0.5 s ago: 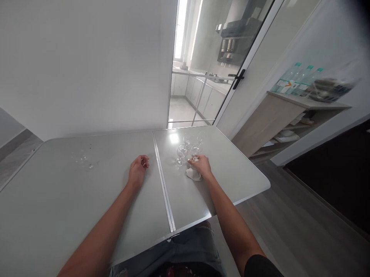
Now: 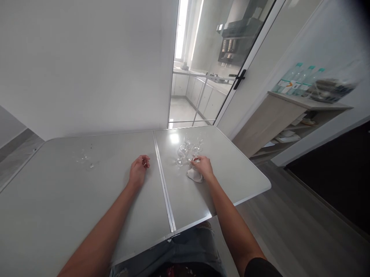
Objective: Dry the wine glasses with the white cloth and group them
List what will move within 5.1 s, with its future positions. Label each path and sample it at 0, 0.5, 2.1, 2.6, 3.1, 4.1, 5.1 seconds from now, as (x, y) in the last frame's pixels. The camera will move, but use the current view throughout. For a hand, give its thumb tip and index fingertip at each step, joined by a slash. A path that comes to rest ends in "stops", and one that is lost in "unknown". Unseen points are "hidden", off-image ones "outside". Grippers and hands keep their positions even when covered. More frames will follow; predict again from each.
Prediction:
white cloth: (194, 175) (201, 168) (184, 181) (85, 182) (143, 170) (161, 156) (166, 148)
clear wine glass: (86, 160) (86, 160) (86, 160) (77, 167) (134, 161) (144, 157) (156, 159)
left hand: (142, 158)/(148, 160) (143, 158)/(148, 160) (142, 158)/(147, 161) (124, 157)/(131, 161) (125, 156)/(139, 155) (145, 161)/(148, 160) (154, 165)/(152, 158)
right hand: (193, 162)/(194, 161) (202, 157)/(203, 157) (184, 164)/(185, 167) (60, 168)/(69, 164) (137, 153)/(140, 157) (166, 157)/(169, 150) (168, 151)/(166, 152)

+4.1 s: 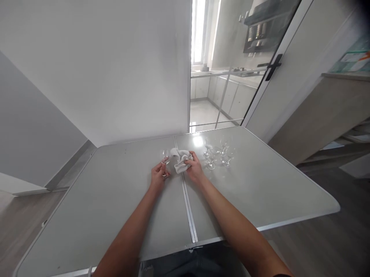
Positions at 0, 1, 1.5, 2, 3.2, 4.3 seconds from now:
white cloth: (181, 160) (186, 152) (181, 161) (184, 161) stops
clear wine glass: (165, 161) (177, 163) (180, 165) (183, 164) stops
left hand: (166, 165)/(169, 164) (175, 169)/(173, 162) (177, 174)/(177, 166) stops
right hand: (185, 161)/(189, 155) (187, 155)/(186, 157) (185, 162)/(182, 150) (191, 152)/(185, 150) (191, 152)/(181, 152) (187, 155)/(183, 154)

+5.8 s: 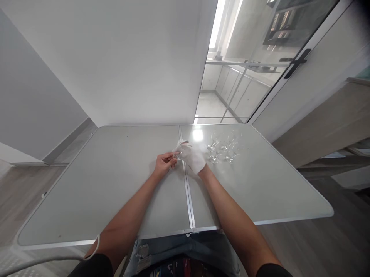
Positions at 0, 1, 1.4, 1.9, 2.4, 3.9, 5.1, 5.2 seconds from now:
white cloth: (193, 157) (186, 156) (186, 154) (187, 157) (183, 150) (178, 158) (174, 163) (174, 162)
clear wine glass: (184, 152) (186, 158) (187, 157) (187, 158) (186, 155) (176, 152) (170, 153) (169, 152)
left hand: (178, 159)/(180, 156) (185, 165)/(181, 171) (184, 163)/(180, 170) (182, 165)/(180, 167) (181, 159)/(180, 165) (173, 153)/(175, 145) (167, 152)/(169, 145) (167, 152)/(167, 145)
right hand: (189, 152)/(185, 145) (189, 156)/(191, 150) (186, 155)/(190, 154) (188, 149)/(188, 152) (195, 145)/(185, 143) (176, 156)/(175, 154) (175, 163)/(174, 162) (177, 162)/(175, 160)

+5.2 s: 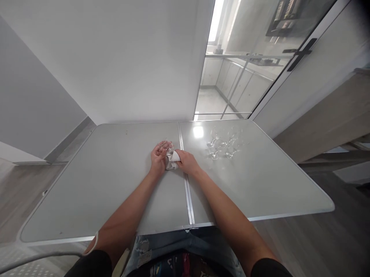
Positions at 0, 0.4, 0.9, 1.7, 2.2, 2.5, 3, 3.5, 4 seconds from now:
white cloth: (173, 159) (174, 163) (176, 159) (176, 160) (189, 148) (182, 149) (183, 149) (183, 149) (180, 166)
left hand: (165, 149)/(166, 142) (161, 150)/(169, 143) (165, 149)/(167, 142) (170, 151)/(169, 142) (162, 147)/(161, 141) stops
right hand: (176, 159)/(174, 158) (174, 158)/(172, 159) (176, 157)/(175, 157) (176, 158)/(176, 157) (193, 142)/(191, 143) (187, 144)/(185, 143) (185, 146)/(183, 146) (185, 148)/(183, 147) (184, 147)/(180, 149)

